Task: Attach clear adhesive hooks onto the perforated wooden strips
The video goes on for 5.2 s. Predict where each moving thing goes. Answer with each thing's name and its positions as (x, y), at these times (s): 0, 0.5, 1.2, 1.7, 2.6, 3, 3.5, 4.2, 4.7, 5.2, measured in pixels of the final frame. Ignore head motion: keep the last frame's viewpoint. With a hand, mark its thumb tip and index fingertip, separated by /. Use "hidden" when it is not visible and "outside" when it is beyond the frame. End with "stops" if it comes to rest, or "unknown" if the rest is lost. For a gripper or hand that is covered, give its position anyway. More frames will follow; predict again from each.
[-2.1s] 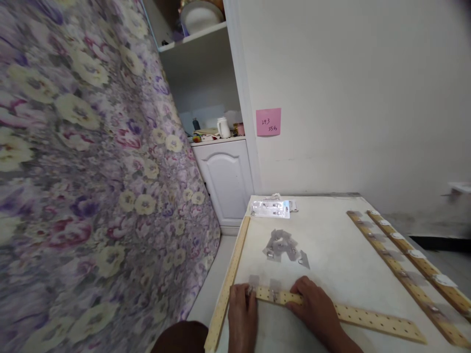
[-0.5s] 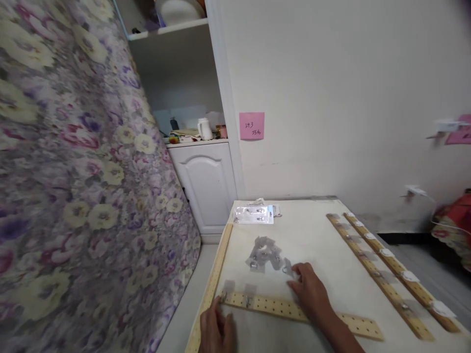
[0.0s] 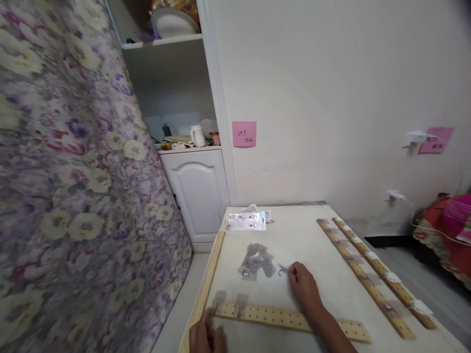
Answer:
clear adhesive hook: (283, 270) (287, 299) (274, 331) (272, 339) (267, 318) (267, 314) stops
right hand: (293, 273)/(292, 276) (293, 292)/(292, 295) (285, 328)/(282, 326) (280, 336)/(279, 338) (269, 302)/(262, 305) (268, 300)/(262, 303) (268, 300)/(262, 300) stops

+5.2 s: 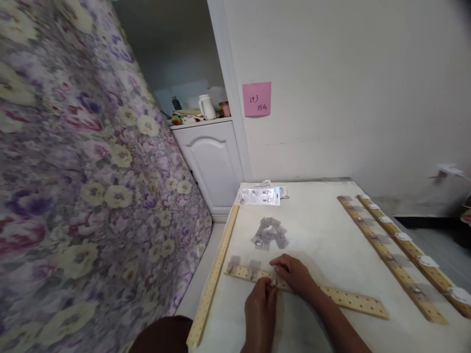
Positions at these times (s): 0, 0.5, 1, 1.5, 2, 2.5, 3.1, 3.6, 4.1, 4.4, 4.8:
left hand: (273, 288)/(274, 285) (273, 287)/(274, 282) (273, 286)/(275, 282) (273, 285)/(274, 281) (273, 286)/(274, 282) (273, 286)/(276, 285) (270, 289)/(271, 287) (271, 289)/(273, 283) (270, 288)/(275, 284) (268, 286)/(270, 282) (264, 285)/(267, 288)
right hand: (278, 268)/(271, 265) (278, 268)/(271, 264) (277, 275)/(271, 265) (278, 276)/(271, 264) (279, 276)/(272, 264) (278, 277)/(271, 265) (277, 278)/(271, 265) (276, 274)/(272, 264) (276, 276)/(271, 264) (294, 278)/(291, 266) (307, 296)/(302, 285)

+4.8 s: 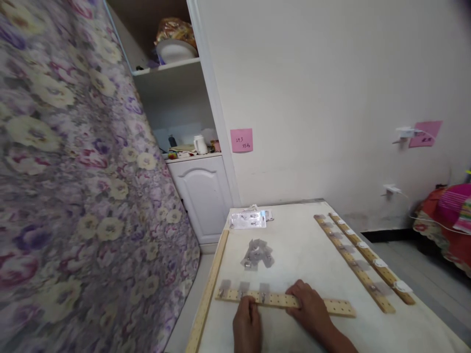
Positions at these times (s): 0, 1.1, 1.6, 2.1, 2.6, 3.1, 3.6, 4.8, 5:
clear adhesive hook: hidden (266, 260) (281, 267) (288, 263) (287, 264) (291, 263) (292, 264) (290, 283) (291, 280)
right hand: (294, 308)/(288, 299) (272, 264)/(270, 267) (287, 271)/(289, 275) (296, 268)/(297, 270) (292, 266)/(294, 271) (297, 261)/(294, 262) (297, 258)/(292, 263) (299, 277)/(290, 279) (302, 270)/(293, 267)

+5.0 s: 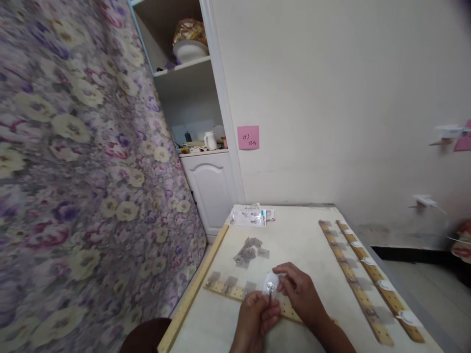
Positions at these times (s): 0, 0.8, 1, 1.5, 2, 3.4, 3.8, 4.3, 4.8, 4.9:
clear adhesive hook: (271, 285) (267, 299) (268, 299) (272, 301) stops
left hand: (272, 294)/(268, 299) (266, 306)/(266, 316) (268, 306)/(267, 315) (268, 308)/(269, 316) (269, 312)/(271, 317) stops
right hand: (282, 277)/(274, 273) (275, 293)/(273, 292) (274, 294)/(273, 293) (278, 294)/(276, 292) (280, 296)/(277, 293) (281, 295)/(277, 293) (277, 294)/(277, 294) (275, 298)/(277, 293) stops

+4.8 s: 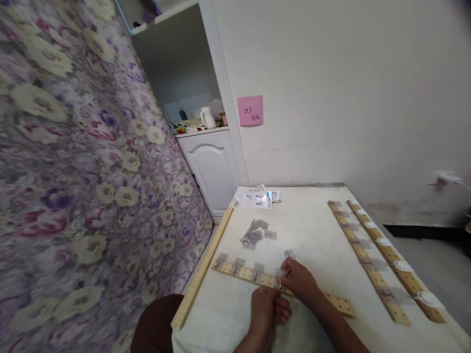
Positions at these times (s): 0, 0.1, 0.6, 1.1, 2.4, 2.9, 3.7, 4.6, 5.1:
clear adhesive hook: (289, 255) (289, 255) (289, 255) (289, 257) (283, 264) (287, 267) (300, 286) (305, 288) (306, 288)
left hand: (279, 288)/(281, 294) (278, 290)/(281, 295) (275, 289)/(278, 297) (274, 286)/(276, 294) (279, 270)/(278, 280) (282, 271)/(283, 281) (300, 297)/(299, 303) (304, 298)/(306, 301) (305, 297)/(306, 302)
right hand: (284, 279)/(284, 272) (284, 279)/(284, 272) (298, 261)/(296, 263) (293, 256)/(292, 253) (302, 263)/(292, 258) (300, 259)/(295, 256) (302, 281)/(303, 282) (307, 281)/(305, 282) (307, 281)/(305, 282)

